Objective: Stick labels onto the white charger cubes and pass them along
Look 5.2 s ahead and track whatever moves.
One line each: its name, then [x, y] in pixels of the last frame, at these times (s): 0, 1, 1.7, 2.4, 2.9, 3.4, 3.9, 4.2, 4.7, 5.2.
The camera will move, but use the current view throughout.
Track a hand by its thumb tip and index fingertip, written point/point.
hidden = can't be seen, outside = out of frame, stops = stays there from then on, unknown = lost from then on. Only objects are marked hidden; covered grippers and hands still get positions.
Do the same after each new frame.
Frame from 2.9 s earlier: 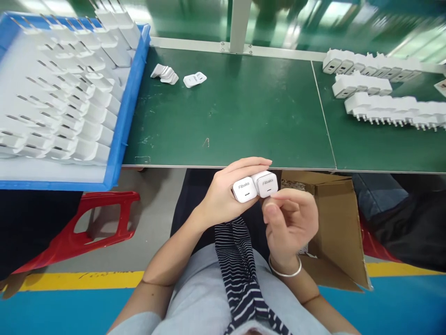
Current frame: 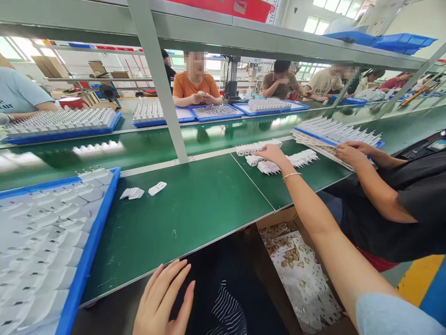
pair of white charger cubes: [254, 159] [210, 212] [211, 232] [189, 281] [127, 318] [133, 326] [149, 284] [173, 268] [183, 294] [183, 285]
small stack of white labels: [155, 190] [155, 190] [155, 190] [155, 190] [156, 198] [163, 195] [166, 225] [180, 236] [185, 244] [185, 246]
left hand: [187, 286]/[190, 269] [202, 241]/[200, 218] [204, 248]/[207, 231] [209, 292]/[194, 253] [156, 311]/[143, 284] [153, 319]/[148, 292] [166, 292]/[161, 268] [188, 277]/[182, 253] [201, 304]/[198, 274] [201, 285]/[194, 263]
right hand: [255, 153]/[262, 154] [205, 227]/[218, 205] [211, 246]/[209, 219] [203, 271]/[183, 258] [158, 204]/[157, 201] [161, 204]/[159, 196] [167, 229]/[155, 227] [179, 243]/[164, 239] [186, 254]/[185, 256] [176, 257]/[174, 258]

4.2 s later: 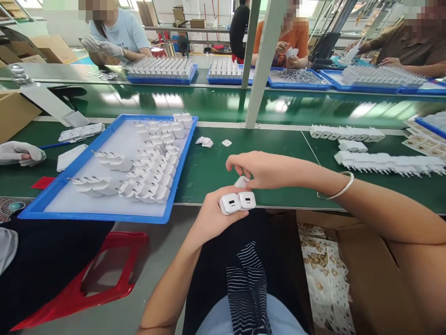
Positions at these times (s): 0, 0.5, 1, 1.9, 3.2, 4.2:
pair of white charger cubes: [238, 202] [248, 222] [248, 216] [243, 210] [249, 215] [245, 216]
small stack of white labels: [242, 182] [254, 189] [252, 191] [245, 187] [250, 190] [250, 194]
white printed label: hidden hidden hidden [274, 185] [259, 209] [254, 214]
left hand: [249, 213]/[246, 194] [262, 235]/[264, 214] [261, 223]/[262, 205] [256, 214]/[254, 196] [252, 213]/[258, 199] [256, 223]/[259, 207]
right hand: [245, 186]/[233, 178] [257, 195]/[256, 196] [250, 194]/[243, 194] [275, 184]/[262, 178] [261, 213]/[262, 199] [264, 198]/[263, 191]

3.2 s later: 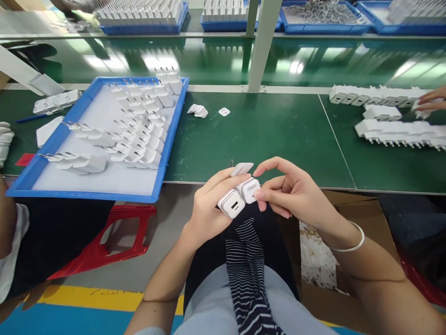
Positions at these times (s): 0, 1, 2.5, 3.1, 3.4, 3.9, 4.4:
pair of white charger cubes: [240, 197] [238, 196] [250, 188] [249, 193] [249, 195] [247, 193] [241, 192]
white printed label: [252, 191] [247, 195] [262, 180] [261, 183] [259, 183] [260, 191] [253, 190]
white printed label: hidden hidden [249, 193] [249, 198] [247, 199] [239, 195] [234, 196]
left hand: [244, 194]/[251, 179] [249, 205]/[252, 188] [260, 188]/[264, 174] [258, 191]/[263, 176] [258, 192]/[264, 177] [266, 199]/[265, 181] [261, 199]/[259, 179]
right hand: [253, 196]/[256, 179] [258, 179]/[259, 170] [251, 193]/[263, 209] [249, 197]/[265, 211] [245, 197]/[265, 212] [268, 196]/[268, 210] [251, 188]/[258, 179]

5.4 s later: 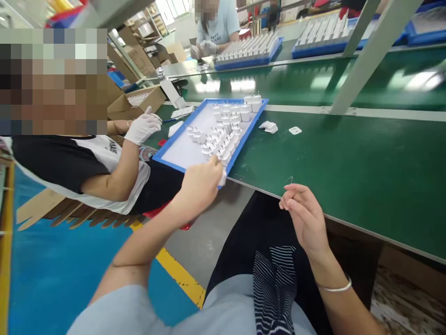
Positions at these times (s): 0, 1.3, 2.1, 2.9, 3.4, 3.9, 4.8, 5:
pair of white charger cubes: [222, 175] hidden [215, 163] stops
pair of white charger cubes: hidden outside [445, 208] [336, 215] [334, 212] [344, 225] stops
small stack of white labels: hidden [301, 204] [345, 185] [332, 197] [338, 210] [328, 205] stops
white printed label: hidden hidden hidden hidden hidden [426, 227] [347, 234] [346, 237]
left hand: [210, 181]/[220, 176] [306, 224]/[312, 223] [387, 247]/[362, 189] [344, 247]/[359, 211] [325, 245]/[349, 225] [346, 250]/[361, 224] [331, 235]/[352, 214] [332, 238]/[354, 217]
right hand: [287, 200]/[287, 190] outside [365, 209]/[445, 205] [371, 235]/[358, 223] [338, 218]/[334, 213] [428, 237]/[407, 247] [353, 234]/[365, 260] [354, 237]/[369, 263]

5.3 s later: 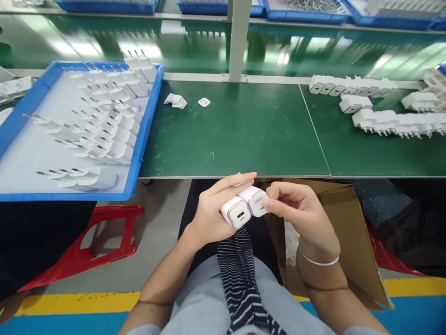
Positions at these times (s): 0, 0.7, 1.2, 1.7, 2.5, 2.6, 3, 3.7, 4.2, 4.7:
pair of white charger cubes: [245, 207] [240, 204] [234, 200] [227, 202] [214, 194] [217, 196] [227, 205] [232, 197] stops
small stack of white labels: [242, 182] [238, 183] [232, 181] [227, 184] [228, 183] [231, 182] [238, 186] [226, 179] stops
white printed label: [259, 203] [253, 201] [245, 196] [237, 199] [209, 186] [216, 189] [236, 205] [241, 188] stops
left hand: [251, 209]/[260, 185] [249, 209]/[256, 186] [250, 209]/[249, 183] [244, 211]/[243, 187] [216, 201]/[236, 185] [222, 212]/[238, 192] [246, 228]/[247, 194] [239, 199]/[238, 178] stops
right hand: [258, 206]/[277, 214] [253, 198]/[274, 212] [247, 193]/[268, 205] [236, 195]/[258, 210] [231, 197]/[236, 193] [233, 194]/[234, 192] [246, 190]/[241, 197] [242, 207]/[243, 218] [240, 207]/[242, 220] [242, 206]/[246, 218]

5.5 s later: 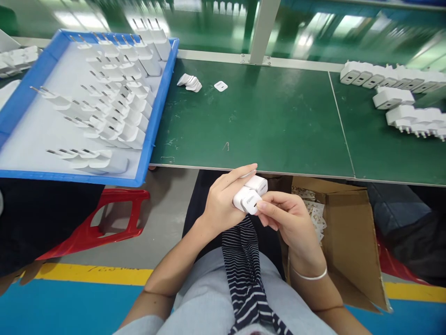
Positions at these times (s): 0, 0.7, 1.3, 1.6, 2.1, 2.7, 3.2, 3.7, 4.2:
small stack of white labels: [247, 173] [248, 175] [245, 176] [246, 175] [248, 175] [244, 173] [247, 175] [242, 176] [236, 180]
white printed label: [252, 202] [252, 204] [251, 204] [250, 204] [251, 203] [247, 198] [241, 202] [244, 205] [241, 206]
left hand: [260, 198]/[262, 176] [259, 198]/[262, 178] [260, 199]/[260, 176] [259, 197]/[259, 176] [261, 199]/[260, 178] [255, 193]/[259, 173] [265, 201]/[267, 179] [255, 198]/[257, 175] [253, 201]/[250, 175]
right hand: [254, 202]/[256, 216] [255, 204]/[257, 219] [255, 205]/[256, 220] [254, 205]/[256, 221] [254, 205]/[256, 219] [250, 201]/[254, 217] [251, 213]/[261, 236] [238, 210]/[257, 229] [239, 208]/[254, 226]

